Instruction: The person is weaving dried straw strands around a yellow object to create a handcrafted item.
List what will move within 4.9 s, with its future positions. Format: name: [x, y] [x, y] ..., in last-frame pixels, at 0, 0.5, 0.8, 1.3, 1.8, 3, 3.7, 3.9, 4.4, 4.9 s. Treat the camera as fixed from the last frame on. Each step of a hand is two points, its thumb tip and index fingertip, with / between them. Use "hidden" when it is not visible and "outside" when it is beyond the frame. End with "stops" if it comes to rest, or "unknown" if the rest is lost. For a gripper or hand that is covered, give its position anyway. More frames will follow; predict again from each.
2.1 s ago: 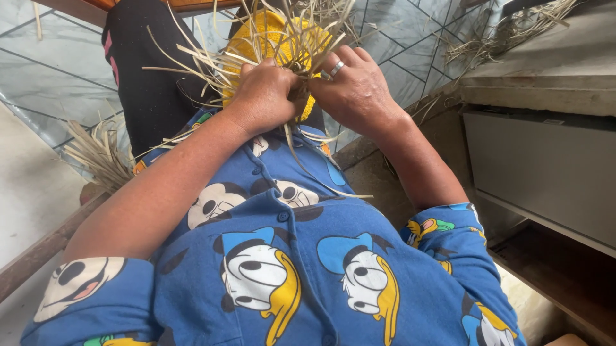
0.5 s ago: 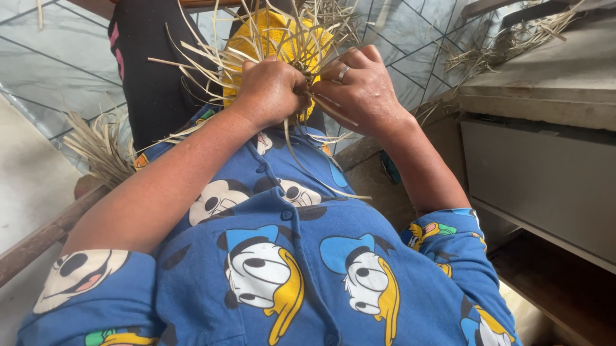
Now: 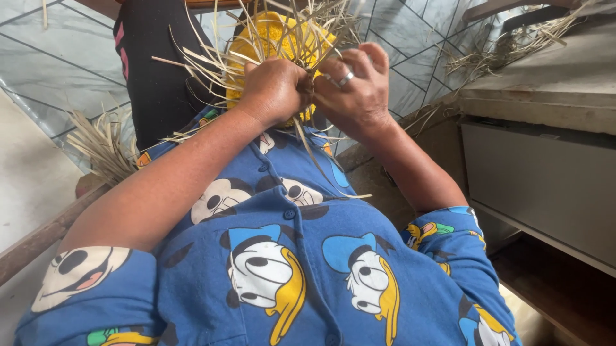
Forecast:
left hand: [310, 99]/[309, 99] [311, 88]/[300, 86] [305, 75]/[299, 90] [313, 83]/[310, 88] [313, 86]/[310, 93] [311, 89]/[300, 99] [314, 86]/[310, 95] [311, 74]/[310, 93] [306, 89]/[299, 88] [304, 99]/[274, 75]

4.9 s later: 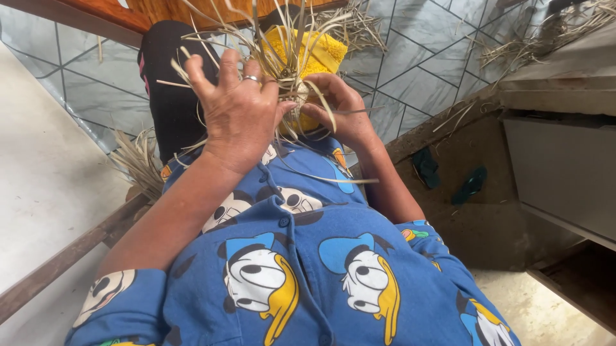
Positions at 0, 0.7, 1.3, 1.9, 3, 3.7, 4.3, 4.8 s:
left hand: [298, 107]/[266, 87] [301, 101]/[298, 100] [303, 106]/[304, 109] [304, 107]/[295, 114] [302, 109]/[308, 109] [301, 103]/[300, 112] [304, 103]/[295, 115] [304, 107]/[304, 107]
right hand: [302, 107]/[307, 81] [302, 107]/[309, 96] [306, 93]/[310, 91] [308, 89]/[307, 84] [301, 99]/[308, 94] [304, 87]/[304, 88] [300, 90]/[301, 88] [299, 84]/[304, 85]

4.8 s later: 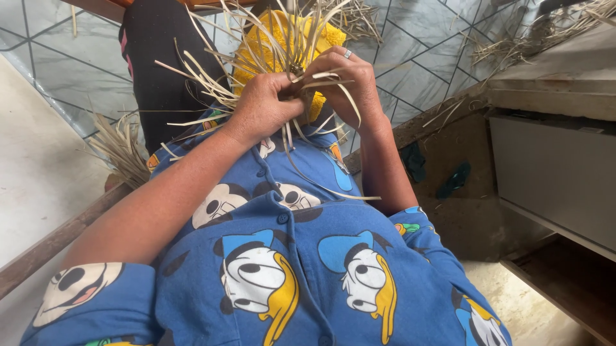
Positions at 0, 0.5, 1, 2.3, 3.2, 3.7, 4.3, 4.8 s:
left hand: [304, 101]/[305, 101] [309, 93]/[307, 97] [303, 91]/[301, 96] [301, 85]/[296, 103] [301, 98]/[298, 104] [295, 105]/[297, 107] [294, 90]/[299, 104] [280, 95]/[282, 99]
right hand: [302, 78]/[307, 78] [304, 78]/[307, 79] [306, 101]/[314, 94] [322, 96]/[322, 94] [317, 97]/[317, 96] [304, 108]/[304, 107] [303, 105]/[297, 89] [302, 105]/[301, 89]

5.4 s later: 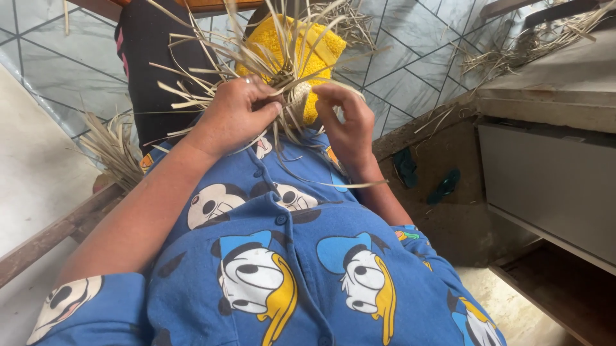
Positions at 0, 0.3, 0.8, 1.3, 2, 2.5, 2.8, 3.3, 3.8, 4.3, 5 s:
left hand: [277, 106]/[282, 104] [279, 106]/[283, 101] [277, 105]/[282, 101] [282, 103]/[289, 93] [286, 109]/[292, 112] [299, 105]/[299, 107] [298, 106]/[302, 108] [294, 101]/[300, 97] [288, 106]/[294, 102] stops
right hand: [318, 100]/[317, 87] [304, 94]/[311, 72] [301, 96]/[306, 75] [297, 98]/[301, 93] [294, 91]/[300, 91] [304, 89]/[306, 85] [299, 93]/[306, 88] [302, 95]/[305, 92] [308, 91]/[315, 85] [303, 104]/[301, 99] [299, 104]/[293, 96]

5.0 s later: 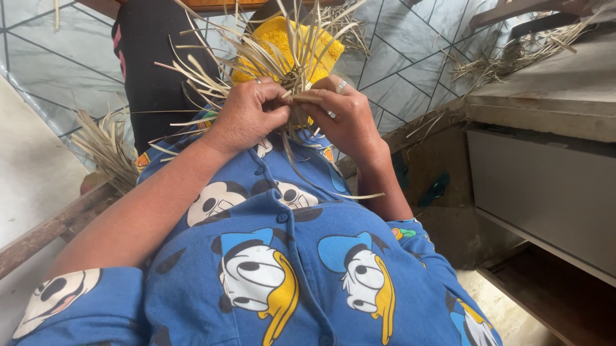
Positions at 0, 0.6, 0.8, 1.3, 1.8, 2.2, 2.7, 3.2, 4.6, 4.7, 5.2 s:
left hand: [292, 108]/[292, 105] [296, 113]/[294, 112] [294, 118]/[282, 120] [291, 107]/[290, 106] [296, 109]/[295, 109] [299, 111]/[296, 111] [295, 108]/[293, 107] [297, 107]/[298, 103] [295, 107]/[289, 111] [294, 107]/[295, 109] [287, 105]/[296, 106]
right hand: [301, 105]/[296, 97] [291, 106]/[294, 100] [298, 91]/[296, 93] [317, 100]/[325, 91] [292, 105]/[294, 98] [300, 100]/[298, 97] [307, 111]/[310, 98] [310, 97]/[314, 92] [310, 92]/[312, 92] [311, 91]/[313, 91] [301, 102]/[299, 94]

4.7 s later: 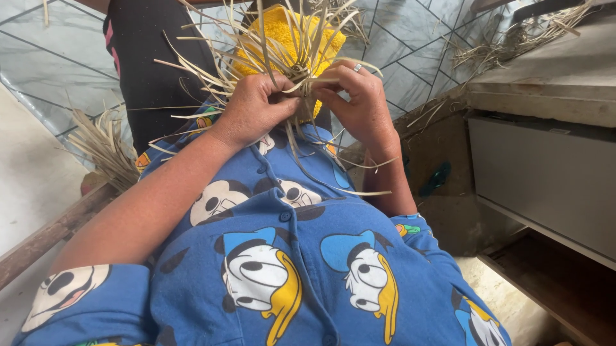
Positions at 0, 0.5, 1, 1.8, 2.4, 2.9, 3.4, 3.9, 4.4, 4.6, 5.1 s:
left hand: [297, 103]/[298, 105] [290, 101]/[299, 102] [272, 100]/[286, 100] [299, 96]/[302, 94] [297, 83]/[300, 95] [299, 89]/[299, 100] [305, 94]/[300, 98] [300, 93]/[298, 104] [297, 98]/[298, 105] [297, 98]/[298, 106] [294, 103]/[298, 104]
right hand: [314, 86]/[316, 87] [304, 98]/[301, 90] [314, 90]/[323, 96] [306, 113]/[302, 105] [307, 97]/[304, 99] [309, 100]/[310, 105] [303, 107]/[305, 107] [303, 107]/[299, 111] [304, 99]/[303, 96] [306, 98]/[303, 95] [299, 94]/[305, 92]

